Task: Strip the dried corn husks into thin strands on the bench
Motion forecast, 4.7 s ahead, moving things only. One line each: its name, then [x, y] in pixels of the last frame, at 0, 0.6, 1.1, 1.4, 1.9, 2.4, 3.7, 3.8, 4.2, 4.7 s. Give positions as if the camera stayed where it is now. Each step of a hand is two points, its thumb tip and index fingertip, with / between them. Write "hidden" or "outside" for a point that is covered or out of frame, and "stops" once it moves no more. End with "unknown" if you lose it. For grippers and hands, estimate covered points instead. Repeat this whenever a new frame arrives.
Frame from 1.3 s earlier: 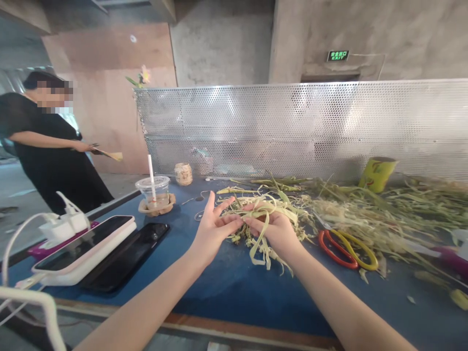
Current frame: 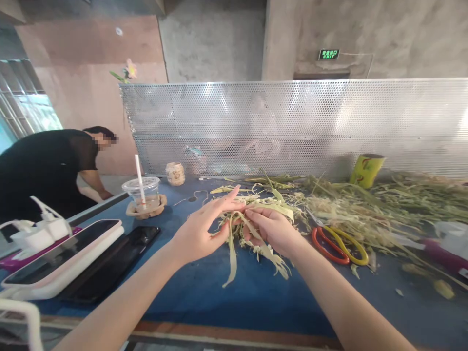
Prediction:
left hand: [228, 223]/[242, 195] [229, 228]/[231, 178] [230, 226]/[221, 179] [221, 207]/[224, 202] [235, 217]/[212, 198] [231, 216]/[208, 194] [232, 216]/[215, 190] [231, 215]/[212, 191] [231, 213]/[208, 190] [231, 213]/[199, 184]
right hand: [244, 210]/[237, 216] [242, 213]/[240, 222] [239, 219]/[237, 229] [237, 217]/[236, 224] [236, 219]/[241, 214] [239, 220]/[243, 222] [240, 226]/[241, 230] [242, 226]/[243, 229] [235, 223]/[233, 219] [232, 222]/[238, 228]

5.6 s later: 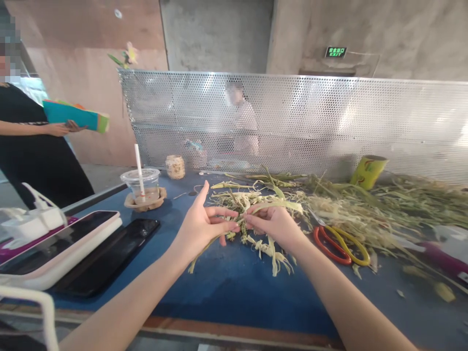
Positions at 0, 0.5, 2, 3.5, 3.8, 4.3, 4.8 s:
left hand: [240, 221]/[204, 182] [245, 218]/[216, 186] [237, 214]/[215, 185] [234, 205]/[196, 174] [242, 216]/[213, 177] [235, 206]/[204, 175] [242, 211]/[217, 184]
right hand: [245, 214]/[247, 218] [246, 209]/[247, 218] [240, 230]/[238, 215] [238, 215]/[243, 222] [248, 205]/[249, 217] [236, 219]/[241, 224] [242, 211]/[243, 217]

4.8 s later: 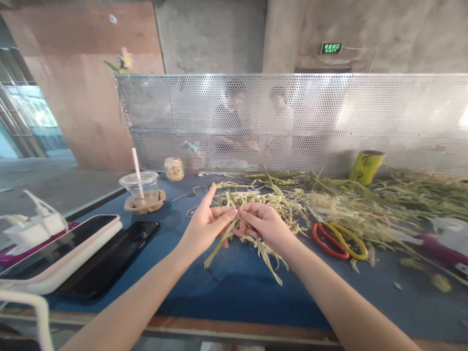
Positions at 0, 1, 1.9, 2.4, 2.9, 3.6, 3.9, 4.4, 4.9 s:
pale green corn husk strands: [238, 216] [231, 229] [234, 213] [237, 218] [236, 215] [236, 229] [239, 220] [242, 225] [247, 225]
left hand: [238, 210]/[213, 185] [231, 211]/[210, 189] [232, 215]/[200, 186] [240, 229]/[213, 189] [236, 215]/[234, 199] [238, 223]/[212, 187] [243, 226]/[218, 188] [242, 225]/[220, 196] [244, 232]/[221, 200]
right hand: [238, 210]/[240, 216] [234, 229]/[229, 233] [240, 222]/[240, 210] [240, 219]/[239, 218] [239, 223]/[239, 212] [240, 232]/[232, 233] [237, 221]/[239, 218] [243, 216]/[239, 201] [257, 197]/[252, 186]

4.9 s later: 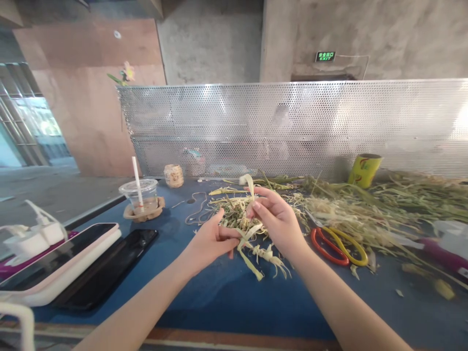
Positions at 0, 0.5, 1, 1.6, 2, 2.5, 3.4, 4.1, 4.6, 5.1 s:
pale green corn husk strands: [245, 232] [243, 234] [240, 234] [239, 231] [238, 230] [237, 231] [239, 233] [241, 236] [237, 223] [233, 218]
left hand: [242, 239]/[219, 206] [241, 239]/[218, 206] [241, 242]/[220, 205] [240, 236]/[216, 201] [240, 233]/[212, 200] [239, 233]/[214, 200] [241, 233]/[214, 199] [241, 235]/[217, 192] [235, 226]/[205, 189] [227, 218]/[195, 187]
right hand: [253, 204]/[249, 193] [247, 215]/[235, 208] [242, 223]/[240, 227] [242, 224]/[243, 227] [244, 225]/[241, 229] [239, 231]/[237, 231] [243, 226]/[244, 234] [242, 231]/[244, 238] [243, 219]/[247, 202] [230, 229]/[240, 231]

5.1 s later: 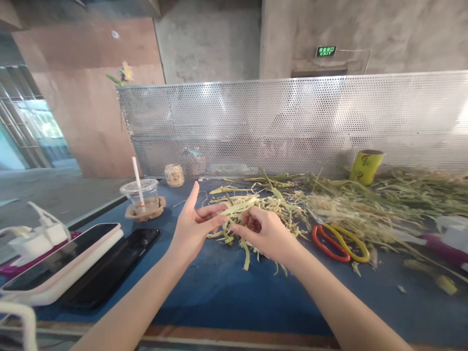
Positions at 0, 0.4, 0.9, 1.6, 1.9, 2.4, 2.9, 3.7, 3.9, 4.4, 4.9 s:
pale green corn husk strands: [233, 216] [230, 217] [237, 218] [239, 218] [239, 217] [257, 207] [245, 219] [239, 220] [238, 215] [246, 211] [238, 214]
left hand: [227, 216]/[195, 186] [227, 214]/[195, 185] [233, 222]/[195, 184] [232, 223]/[210, 189] [234, 223]/[197, 183] [216, 255]/[182, 203] [216, 263]/[184, 207] [212, 243]/[191, 201] [226, 216]/[201, 189] [242, 212]/[215, 190] [236, 216]/[207, 183]
right hand: [230, 228]/[240, 230] [230, 227]/[239, 235] [226, 231]/[227, 218] [233, 226]/[231, 224] [234, 222]/[235, 220] [263, 193]/[263, 194] [239, 212]/[241, 213] [242, 206]/[238, 217] [241, 209]/[241, 215] [248, 201]/[250, 206] [242, 217]/[248, 205]

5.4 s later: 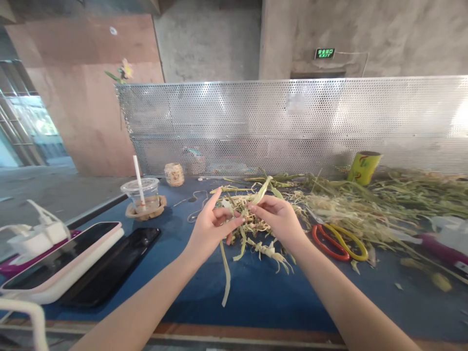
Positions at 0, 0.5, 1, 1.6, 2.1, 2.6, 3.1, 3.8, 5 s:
left hand: [242, 218]/[216, 187] [236, 209]/[209, 187] [236, 210]/[204, 187] [233, 205]/[200, 187] [245, 220]/[214, 189] [247, 219]/[216, 189] [245, 223]/[214, 188] [235, 209]/[201, 185] [242, 219]/[212, 186]
right hand: [248, 207]/[251, 209] [241, 211]/[244, 211] [238, 215]/[240, 218] [245, 204]/[244, 223] [239, 214]/[246, 224] [239, 213]/[250, 230] [243, 210]/[246, 212] [243, 217]/[235, 211] [242, 211]/[248, 212]

